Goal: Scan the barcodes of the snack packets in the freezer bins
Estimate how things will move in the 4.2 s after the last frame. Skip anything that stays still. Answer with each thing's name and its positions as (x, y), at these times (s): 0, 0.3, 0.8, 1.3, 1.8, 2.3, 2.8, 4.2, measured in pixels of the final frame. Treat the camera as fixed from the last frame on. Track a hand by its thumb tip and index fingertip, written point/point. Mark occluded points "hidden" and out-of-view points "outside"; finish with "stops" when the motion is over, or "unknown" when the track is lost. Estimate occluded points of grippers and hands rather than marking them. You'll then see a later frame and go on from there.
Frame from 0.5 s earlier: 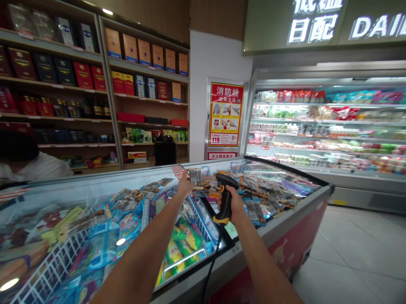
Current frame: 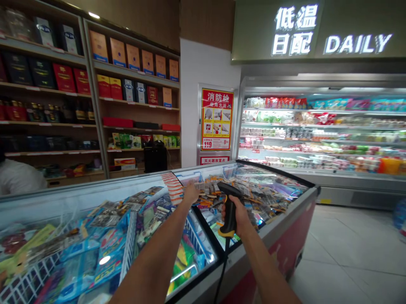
black and yellow barcode scanner: (230, 208) (214, 211) (194, 216) (190, 218) (199, 215) (217, 207) (230, 207) (220, 215)
blue-edged snack packet: hidden hidden (157, 207) (165, 201) (173, 194) (182, 186) hidden hidden
left hand: (198, 189)/(197, 185) (166, 197)/(165, 190) (156, 209)/(156, 205) (159, 207)/(153, 192) (167, 202)/(162, 187) (181, 191)/(175, 178) (203, 186)/(201, 182) unknown
right hand: (229, 196)/(225, 201) (213, 200)/(210, 208) (194, 204)/(189, 210) (188, 204)/(185, 213) (198, 202)/(194, 209) (217, 196)/(213, 202) (230, 196)/(226, 201) (220, 203)/(216, 209)

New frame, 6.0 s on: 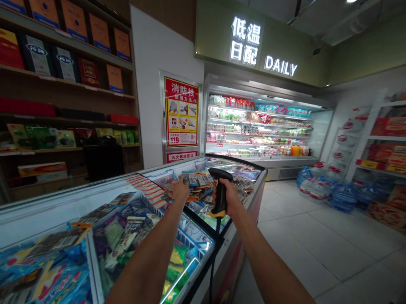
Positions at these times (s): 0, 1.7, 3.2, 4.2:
black and yellow barcode scanner: (221, 190) (187, 206) (198, 204) (185, 211)
left hand: (187, 181)/(185, 178) (159, 194)/(154, 180) (154, 193)/(153, 186) (130, 202)/(116, 194)
right hand: (220, 180)/(217, 185) (187, 194)/(182, 199) (199, 194)/(195, 200) (185, 201)/(180, 206)

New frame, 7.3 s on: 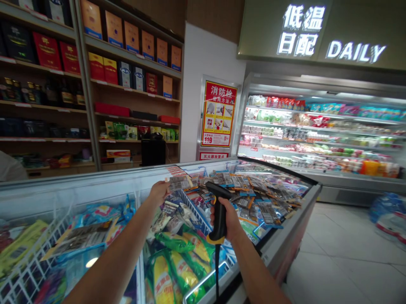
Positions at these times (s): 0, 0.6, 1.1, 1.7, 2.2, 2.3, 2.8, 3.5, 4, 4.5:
black and yellow barcode scanner: (219, 210) (220, 210) (226, 207) (223, 208) (218, 210) (218, 211) (219, 212) (227, 209) (230, 208) (216, 190)
orange-edged snack packet: (180, 182) (193, 175) (195, 176) hidden hidden hidden hidden hidden hidden hidden
orange-edged snack packet: (82, 237) (82, 237) (82, 237) (82, 237) (107, 231) (137, 215) (191, 178) (192, 177) (200, 180) hidden
left hand: (173, 184)/(172, 183) (191, 181)/(188, 178) (192, 179)/(190, 176) (153, 197)/(150, 191) (132, 207)/(123, 210) (149, 201)/(141, 203) (187, 176)/(187, 173) (189, 178)/(188, 172) (191, 181)/(195, 177) (207, 187)/(211, 190)
right hand: (219, 198)/(214, 203) (221, 197)/(215, 202) (227, 196)/(222, 201) (224, 197)/(218, 202) (218, 198)/(213, 203) (218, 198)/(213, 203) (218, 199)/(213, 205) (229, 197)/(223, 202) (231, 197)/(226, 203) (217, 178)/(212, 182)

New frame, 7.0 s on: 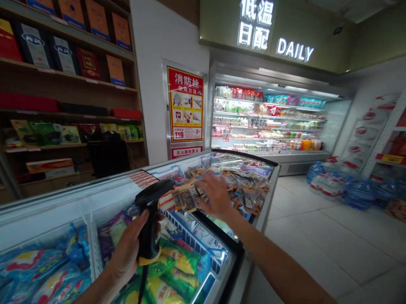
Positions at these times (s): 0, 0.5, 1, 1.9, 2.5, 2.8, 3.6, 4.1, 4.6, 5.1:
black and yellow barcode scanner: (150, 219) (175, 209) (159, 224) (147, 229) (155, 238) (157, 258) (145, 258) (140, 251) (135, 247) (134, 254)
blue-edged snack packet: hidden hidden (218, 190) (205, 214) hidden hidden hidden hidden hidden hidden
blue-edged snack packet: hidden hidden hidden hidden (207, 185) (208, 184) (202, 185) (198, 183) stops
left hand: (149, 212)/(159, 217) (180, 205)/(182, 209) (168, 213)/(172, 218) (153, 215)/(157, 225) (165, 230)/(168, 234) (167, 252)/(171, 257) (157, 240)/(161, 247) (151, 233)/(157, 240) (144, 229)/(153, 233) (142, 230)/(150, 242)
right hand: (203, 196)/(201, 180) (237, 187)/(244, 182) (216, 184)/(218, 189) (205, 204)/(205, 198) (213, 178)/(211, 175) (215, 177)/(214, 174) (203, 185)/(208, 184) (198, 189)/(203, 187) stops

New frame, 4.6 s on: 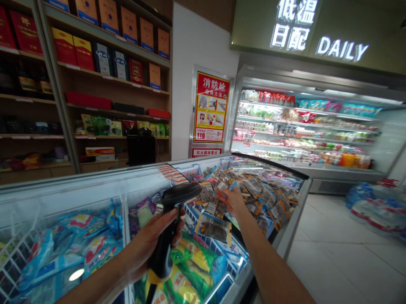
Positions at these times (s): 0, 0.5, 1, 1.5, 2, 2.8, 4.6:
black and yellow barcode scanner: (170, 225) (170, 230) (183, 209) (189, 219) (186, 217) (184, 211) hidden
left hand: (179, 211)/(184, 217) (178, 211)/(182, 224) (190, 200)/(195, 200) (199, 202)/(201, 210) (200, 199)/(201, 208) (194, 196)/(196, 203) unknown

